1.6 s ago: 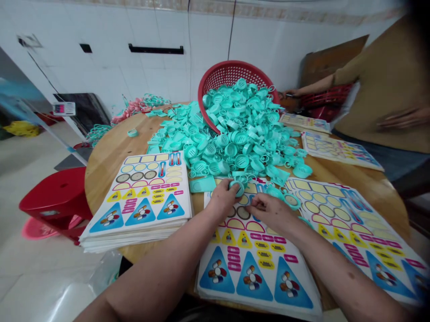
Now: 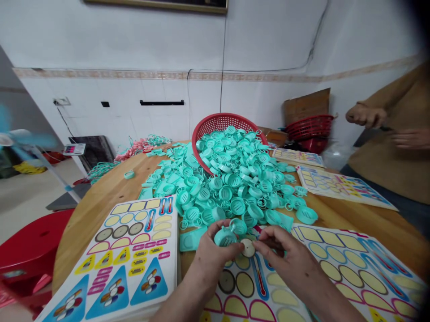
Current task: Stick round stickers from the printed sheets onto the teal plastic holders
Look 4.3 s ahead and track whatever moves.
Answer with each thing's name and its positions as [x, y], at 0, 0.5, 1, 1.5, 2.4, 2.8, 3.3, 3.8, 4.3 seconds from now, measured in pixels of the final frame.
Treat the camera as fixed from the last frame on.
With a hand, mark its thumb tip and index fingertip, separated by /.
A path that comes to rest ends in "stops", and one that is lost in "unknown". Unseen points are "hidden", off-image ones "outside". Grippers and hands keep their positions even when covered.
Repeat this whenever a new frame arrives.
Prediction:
teal round plastic holder: [225, 237] [221, 235] [225, 236] [232, 235] [248, 245] stops
round beige sticker: [247, 248] [243, 240] [252, 237] [255, 242] [249, 244] stops
left hand: [245, 245]/[233, 224] [239, 235]/[226, 221] [242, 233]/[235, 226] [223, 223]/[231, 222] [237, 234]/[244, 224] [241, 236]/[247, 226] stops
right hand: [255, 240]/[259, 242] [251, 238]/[250, 245] [256, 234]/[255, 239] [260, 236]/[256, 238] [254, 241]/[254, 249] stops

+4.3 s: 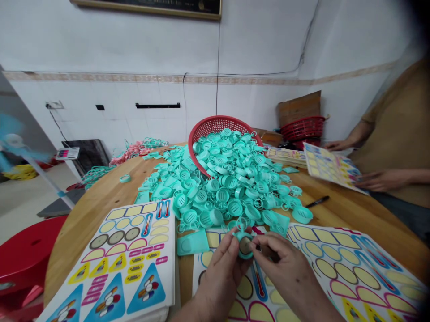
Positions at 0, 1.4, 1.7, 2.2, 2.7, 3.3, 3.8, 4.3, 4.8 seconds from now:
teal round plastic holder: [245, 247] [245, 252] [318, 254] hidden hidden hidden hidden hidden hidden
teal round plastic holder: hidden hidden [238, 247] [238, 247] [238, 247] [233, 234] [217, 225] [222, 240] [221, 241]
round beige sticker: [245, 245] hidden [319, 253] hidden hidden hidden hidden hidden hidden
small dark metal blade tool: [267, 252] hidden hidden [326, 262] [337, 260] hidden hidden hidden hidden
left hand: [236, 239]/[241, 228] [248, 246]/[245, 230] [225, 226]/[218, 213] [220, 225]/[218, 218] [216, 226]/[219, 221] [226, 233]/[221, 215] [222, 225]/[222, 229] [223, 235]/[223, 235] [223, 234]/[223, 235]
right hand: [253, 244]/[251, 248] [246, 238]/[241, 246] [320, 246]/[331, 267] [309, 259]/[302, 253] [315, 255]/[331, 277] [241, 241]/[242, 251] [249, 227]/[243, 232] [242, 271]/[240, 276] [240, 275]/[242, 280]

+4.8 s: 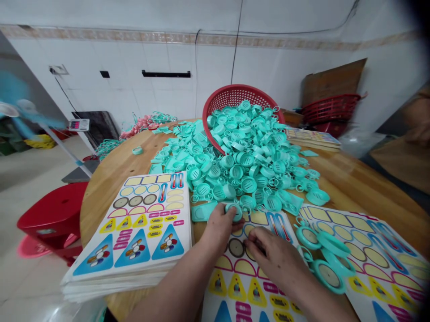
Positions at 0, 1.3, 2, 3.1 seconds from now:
teal round plastic holder: [233, 212] [248, 207] [249, 213] [241, 211]
round beige sticker: [249, 232] [266, 225] [270, 227] [257, 220]
small dark metal blade tool: hidden [296, 231] hidden [285, 228]
left hand: [237, 206]/[236, 207] [239, 199]/[254, 203] [254, 211]/[250, 210] [262, 214]/[247, 204]
right hand: [250, 242]/[251, 246] [273, 221]/[283, 228] [278, 223]/[287, 232] [269, 221]/[268, 221]

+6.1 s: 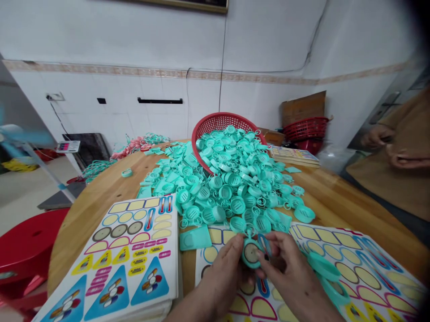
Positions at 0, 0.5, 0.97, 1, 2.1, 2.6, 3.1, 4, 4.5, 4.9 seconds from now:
teal round plastic holder: [252, 254] [256, 255] [257, 256] [257, 256] [256, 255] [255, 256] [254, 250] [288, 287] [296, 292] [291, 273]
round beige sticker: [252, 253] [255, 254] [256, 255] [256, 255] [255, 254] [255, 255] [254, 250] [288, 286] [290, 279] [292, 273]
bunch of teal holders with stickers: [327, 274] [327, 274] [327, 274] [327, 274] [327, 274] [327, 274] [327, 274] [327, 274] [316, 278] [337, 288]
small dark metal blade tool: [271, 255] [285, 251] [288, 251] [288, 251] hidden hidden hidden hidden hidden hidden
right hand: [258, 251]/[264, 240] [267, 243]/[261, 240] [268, 241]/[260, 240] [268, 241]/[261, 240] [255, 251]/[259, 244] [256, 247]/[257, 247] [261, 240]/[255, 251] [316, 271]/[303, 273] [314, 270]/[309, 246] [330, 289]/[325, 254]

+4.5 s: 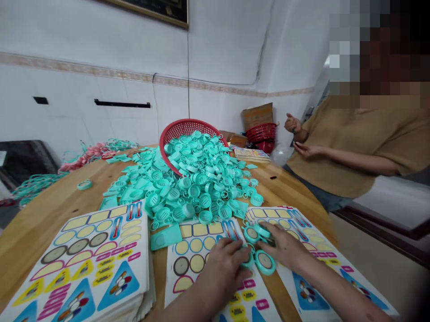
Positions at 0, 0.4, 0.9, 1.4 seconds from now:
teal round plastic holder: [248, 258] [245, 246] [260, 239] hidden
bunch of teal holders with stickers: [259, 243] [267, 244] [283, 246] [282, 250]
small dark metal blade tool: hidden hidden [292, 253] [308, 274]
left hand: [253, 278]/[255, 252] [248, 260]/[251, 235] [257, 248]/[267, 229] [256, 242]/[271, 238]
right hand: [261, 239]/[259, 223] [269, 250]/[268, 226] [283, 251]/[276, 237] [299, 272]/[281, 251]

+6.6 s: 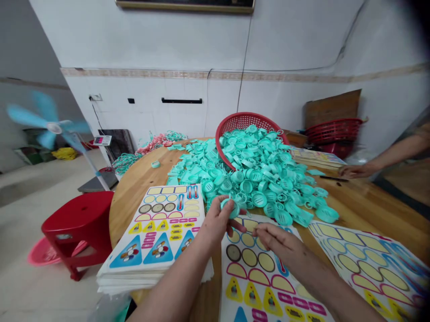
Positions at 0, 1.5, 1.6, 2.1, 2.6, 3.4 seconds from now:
teal round plastic holder: [230, 208] [234, 225] [235, 224] hidden hidden [242, 221]
round beige sticker: [249, 257] [247, 259] [246, 258] [247, 256] [254, 235] [263, 238]
small dark metal blade tool: hidden hidden hidden hidden [279, 241] [289, 241]
left hand: [236, 199]/[234, 199] [246, 225]/[239, 218] [246, 227]/[239, 218] unknown
right hand: [256, 234]/[251, 240] [247, 250]/[246, 254] [247, 250]/[246, 254] [243, 251]/[244, 254] [259, 238]/[268, 243] [271, 238]/[276, 243]

